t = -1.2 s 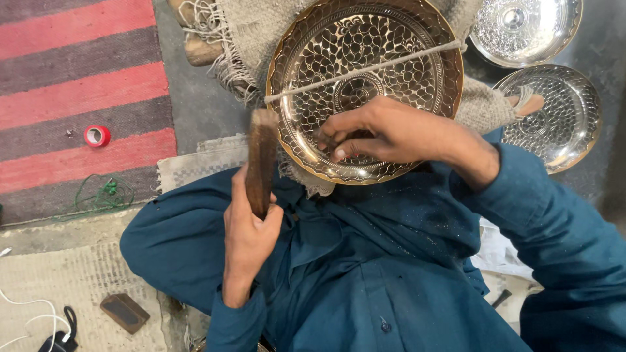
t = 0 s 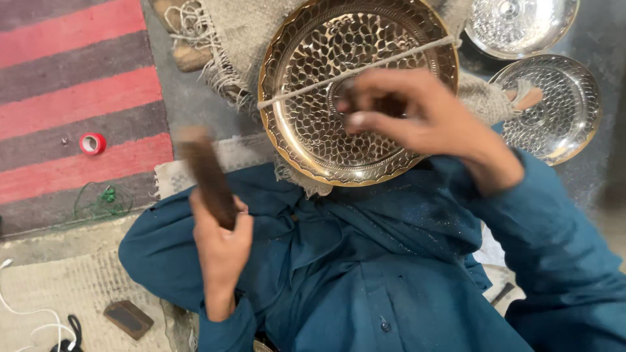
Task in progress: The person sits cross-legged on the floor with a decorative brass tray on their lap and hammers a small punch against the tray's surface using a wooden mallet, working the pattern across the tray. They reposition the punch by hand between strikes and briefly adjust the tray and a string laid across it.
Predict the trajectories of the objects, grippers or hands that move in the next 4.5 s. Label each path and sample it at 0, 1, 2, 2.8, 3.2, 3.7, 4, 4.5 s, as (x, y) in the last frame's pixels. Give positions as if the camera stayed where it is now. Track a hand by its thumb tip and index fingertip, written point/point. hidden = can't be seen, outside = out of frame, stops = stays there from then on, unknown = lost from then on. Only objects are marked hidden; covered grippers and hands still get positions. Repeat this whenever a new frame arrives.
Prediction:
wooden mallet stick: (209, 181) (226, 181) (273, 160) (190, 85) (191, 170) (223, 182) (227, 165) (264, 134)
small metal punch: (349, 100) (449, 164) (446, 113) (462, 76) (452, 133) (362, 114) (364, 110) (364, 108)
white string: (357, 71) (357, 71) (357, 71) (352, 87) stops
left hand: (244, 210)/(214, 177) (251, 185)/(231, 164) (306, 176)/(280, 156) (241, 120)/(213, 96) (240, 180)/(200, 157) (255, 206)/(239, 196) (258, 200)/(241, 176) (255, 179)/(248, 130)
right hand: (354, 123)/(349, 111) (442, 159)/(438, 164) (444, 103)/(449, 112) (452, 84)/(451, 59) (454, 144)/(450, 133) (358, 134)/(357, 109) (359, 129)/(356, 105) (358, 124)/(356, 103)

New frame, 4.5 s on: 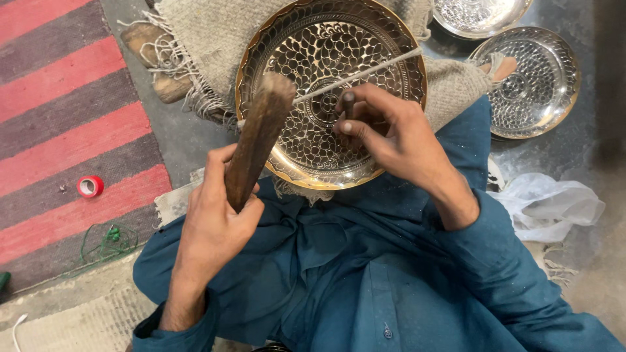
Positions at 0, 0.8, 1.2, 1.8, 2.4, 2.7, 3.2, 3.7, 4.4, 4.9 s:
wooden mallet stick: (255, 149) (256, 150) (257, 145) (268, 125) (256, 134) (270, 122) (267, 118) (257, 129) (257, 127) (269, 112)
left hand: (253, 194)/(239, 147) (252, 201)/(240, 151) (249, 197)/(236, 143) (240, 176)/(242, 104) (238, 166)/(252, 94) (236, 155)/(253, 97) (242, 155)/(242, 89) (239, 153)/(247, 91) (238, 149)/(249, 88) (242, 162)/(244, 93)

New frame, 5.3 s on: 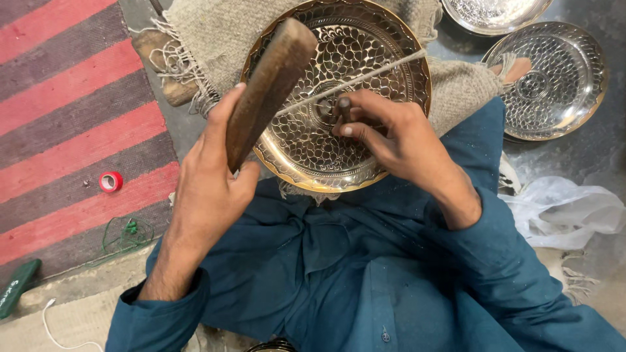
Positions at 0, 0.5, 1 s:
wooden mallet stick: (262, 103) (252, 110) (268, 131)
left hand: (249, 160)/(237, 84) (237, 165)/(231, 95) (249, 183)/(241, 115)

